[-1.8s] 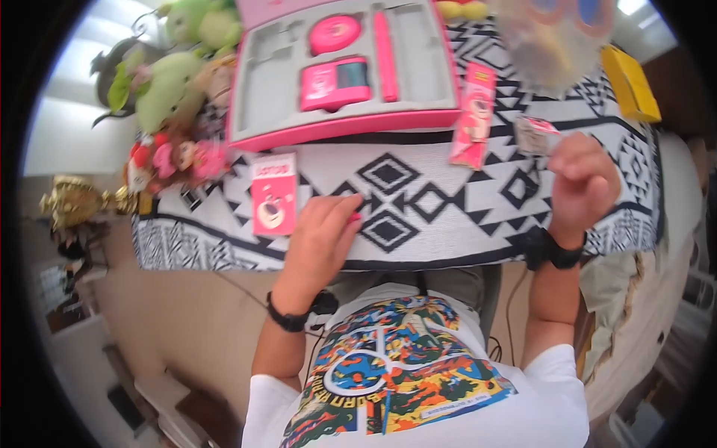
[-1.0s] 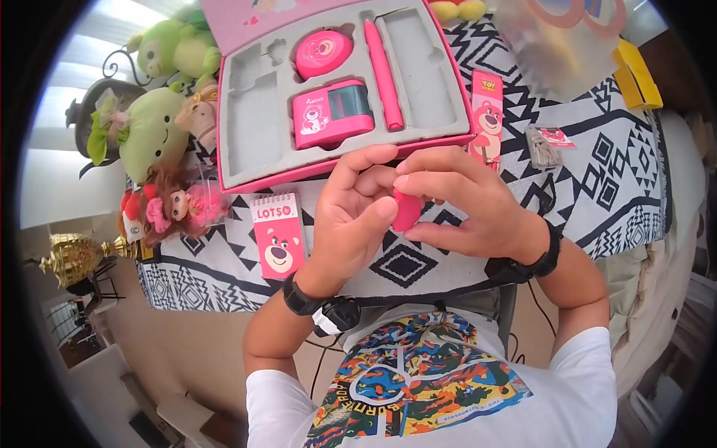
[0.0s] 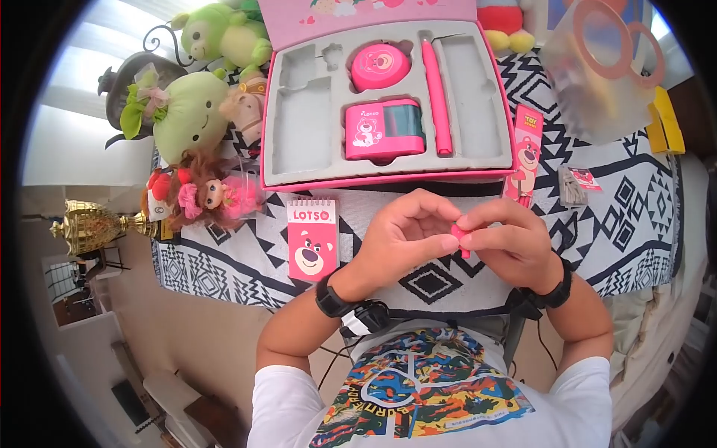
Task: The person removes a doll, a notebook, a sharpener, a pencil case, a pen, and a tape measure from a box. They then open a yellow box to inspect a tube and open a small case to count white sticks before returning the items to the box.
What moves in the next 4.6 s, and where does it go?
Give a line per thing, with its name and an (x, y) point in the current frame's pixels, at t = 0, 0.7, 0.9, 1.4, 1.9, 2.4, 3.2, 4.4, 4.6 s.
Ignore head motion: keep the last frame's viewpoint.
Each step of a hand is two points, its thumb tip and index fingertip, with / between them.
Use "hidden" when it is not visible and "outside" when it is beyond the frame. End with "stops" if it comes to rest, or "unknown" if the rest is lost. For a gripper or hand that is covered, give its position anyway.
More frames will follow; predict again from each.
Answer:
pink strawberry eraser: (462, 236) (459, 232) (457, 231) (451, 233) (326, 53) (334, 55) stops
left hand: (451, 245)/(455, 216) (441, 239)/(445, 208) (440, 238)/(446, 208) (436, 237)/(435, 203) (322, 52)/(315, 45) (328, 49)/(322, 43) (328, 51)/(323, 47) stops
right hand: (472, 241)/(462, 237) (467, 248)/(463, 218) (464, 247)/(460, 217) (460, 252)/(462, 214) (456, 255)/(449, 235) (460, 261)/(448, 233) (460, 263)/(447, 235) (460, 266)/(447, 241) (461, 267)/(448, 242)

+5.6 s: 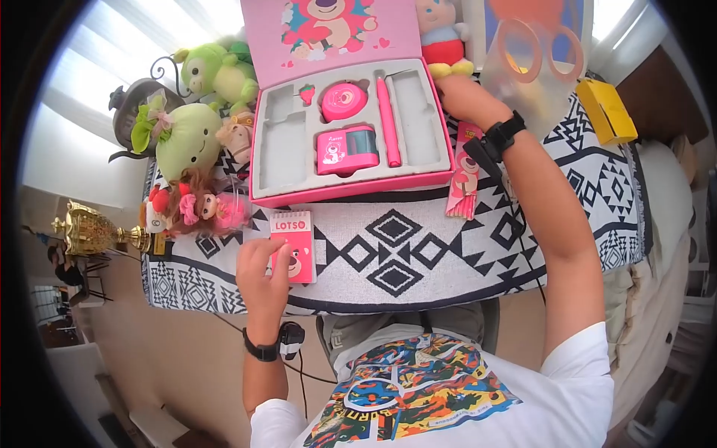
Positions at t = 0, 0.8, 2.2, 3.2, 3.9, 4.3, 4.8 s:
pink Lotso spiral notebook: (292, 246) (292, 246) (301, 269) (292, 250) (362, 257) (368, 259) (352, 254)
left hand: (286, 248)/(280, 242) (299, 254)/(286, 244) (313, 285)/(277, 255) (311, 263)/(273, 235) (376, 279)/(334, 236) (337, 263)/(324, 228) (320, 241)/(331, 231)
right hand: (443, 94)/(437, 93) (449, 61)/(455, 58) (433, 264)/(422, 249) (482, 246)/(480, 230) (389, 273)/(379, 217) (383, 244)/(362, 212) (383, 266)/(363, 209)

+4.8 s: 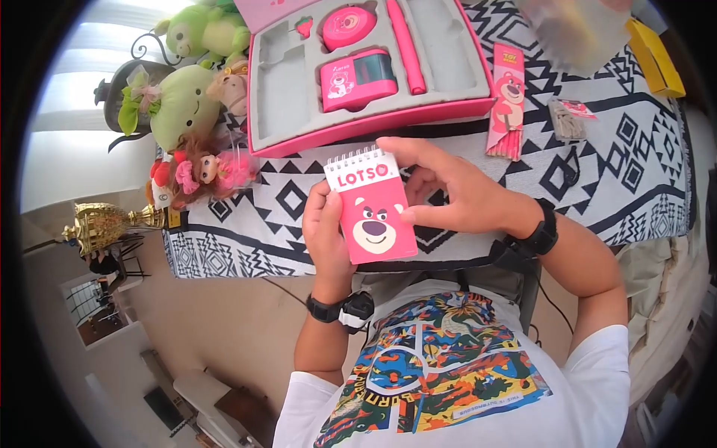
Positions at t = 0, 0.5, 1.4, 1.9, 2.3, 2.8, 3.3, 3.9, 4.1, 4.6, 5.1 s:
pink Lotso spiral notebook: (371, 206) (368, 201) (379, 210) (392, 210) (394, 211) (401, 215) (389, 217) (394, 221) (400, 222) (390, 222) (395, 219)
left hand: (332, 193)/(345, 179) (322, 193)/(340, 179) (320, 189)/(338, 160) (337, 192)/(339, 155) (337, 200)/(345, 164) (367, 220)/(373, 171) (337, 190)/(352, 163) (345, 195)/(361, 171) (381, 215)/(379, 178) (349, 190)/(359, 168) (345, 190)/(358, 165)
right hand: (409, 221)/(381, 149) (412, 253)/(369, 200) (415, 242)/(389, 193) (427, 216)/(399, 187) (436, 223)/(402, 190) (435, 203)/(401, 179) (438, 257)/(399, 205) (432, 216)/(422, 206) (440, 181)/(430, 191) (443, 248)/(409, 214) (447, 260)/(402, 229)

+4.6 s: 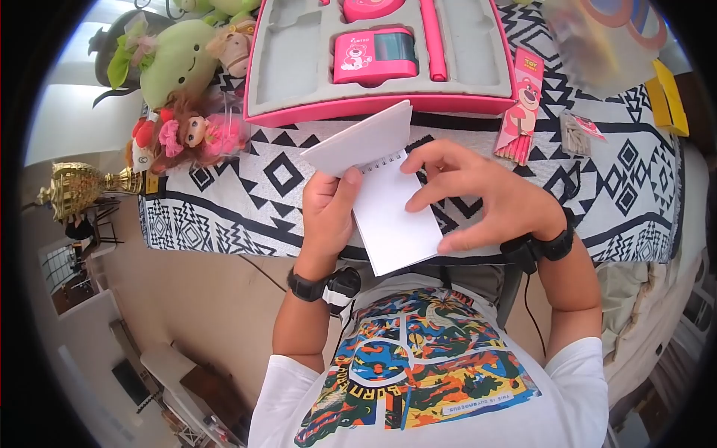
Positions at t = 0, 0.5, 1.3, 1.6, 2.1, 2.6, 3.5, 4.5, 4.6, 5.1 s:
pink Lotso spiral notebook: (392, 211) (398, 207) (397, 205) (395, 206) (394, 201) (387, 199) (391, 200) (400, 201) stops
left hand: (350, 171)/(363, 149) (347, 170)/(362, 145) (342, 169)/(359, 144) (340, 169)/(360, 144) (338, 167)/(352, 142) (333, 162)/(342, 142) (338, 162)/(350, 140) (341, 172)/(367, 146) (341, 173)/(369, 146) (345, 174)/(371, 151)
right hand: (445, 244)/(415, 204) (448, 257)/(405, 219) (452, 249)/(402, 203) (447, 243)/(403, 197) (436, 227)/(403, 171) (444, 240)/(409, 202) (440, 240)/(407, 201) (452, 170)/(426, 180) (454, 164)/(429, 174) (457, 159)/(435, 166)

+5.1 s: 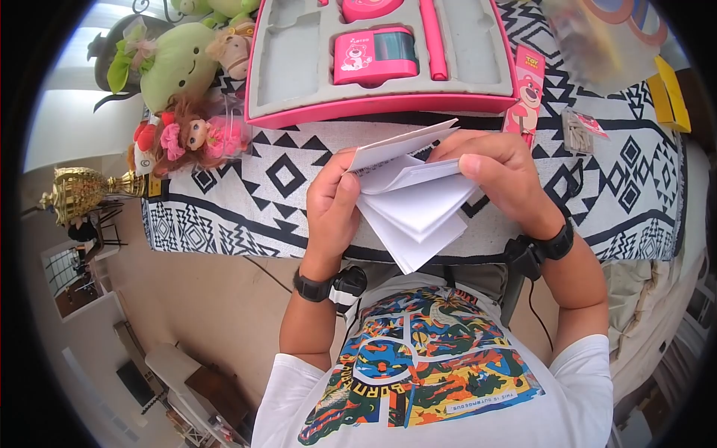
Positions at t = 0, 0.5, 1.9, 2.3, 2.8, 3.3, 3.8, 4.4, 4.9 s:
pink Lotso spiral notebook: (407, 202) (406, 206) (395, 209) (398, 197) (400, 197) (411, 197) (395, 183) (396, 188) (398, 190)
left hand: (346, 176)/(373, 152) (343, 173)/(371, 147) (341, 163)/(356, 141) (348, 167)/(363, 144) (350, 166)/(365, 144) (365, 186)/(377, 153) (342, 167)/(362, 142) (347, 170)/(363, 146) (349, 170)/(366, 147)
right hand: (458, 159)/(436, 166) (464, 179)/(428, 178) (441, 259)/(407, 216) (445, 199)/(415, 191) (447, 196)/(417, 194) (449, 153)/(424, 170) (446, 201)/(430, 122) (444, 184)/(430, 185) (444, 181)/(432, 187)

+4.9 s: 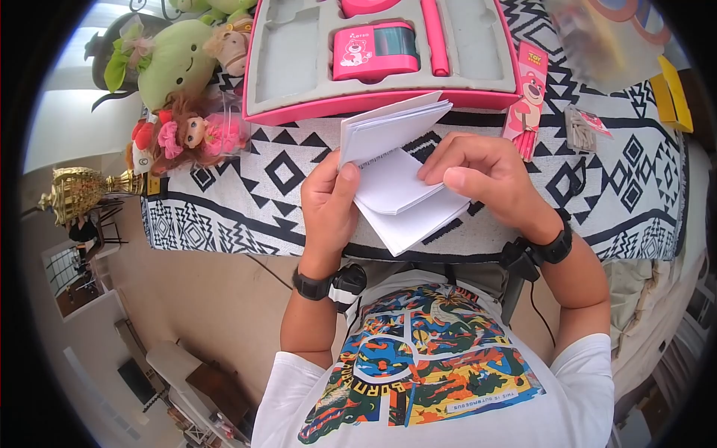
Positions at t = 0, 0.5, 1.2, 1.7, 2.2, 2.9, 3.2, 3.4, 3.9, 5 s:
pink Lotso spiral notebook: (399, 188) (400, 189) (397, 198) (409, 168) (413, 173) (276, 55) (287, 51) (288, 52) (290, 53) (306, 58)
left hand: (349, 167)/(366, 143) (349, 169)/(366, 143) (363, 184)/(361, 166) (385, 189)/(362, 140) (396, 193)/(371, 140) (253, 64)/(232, 35) (272, 57)/(253, 38) (270, 55)/(255, 39) (267, 63)/(266, 49) (484, 187)/(504, 154)
right hand: (446, 178)/(434, 185) (449, 179)/(435, 187) (448, 157)/(423, 132) (425, 176)/(416, 126) (416, 187)/(417, 124) (403, 213)/(390, 159) (404, 219)/(390, 166) (404, 220)/(390, 168) (404, 222)/(389, 171) (508, 215)/(508, 191)

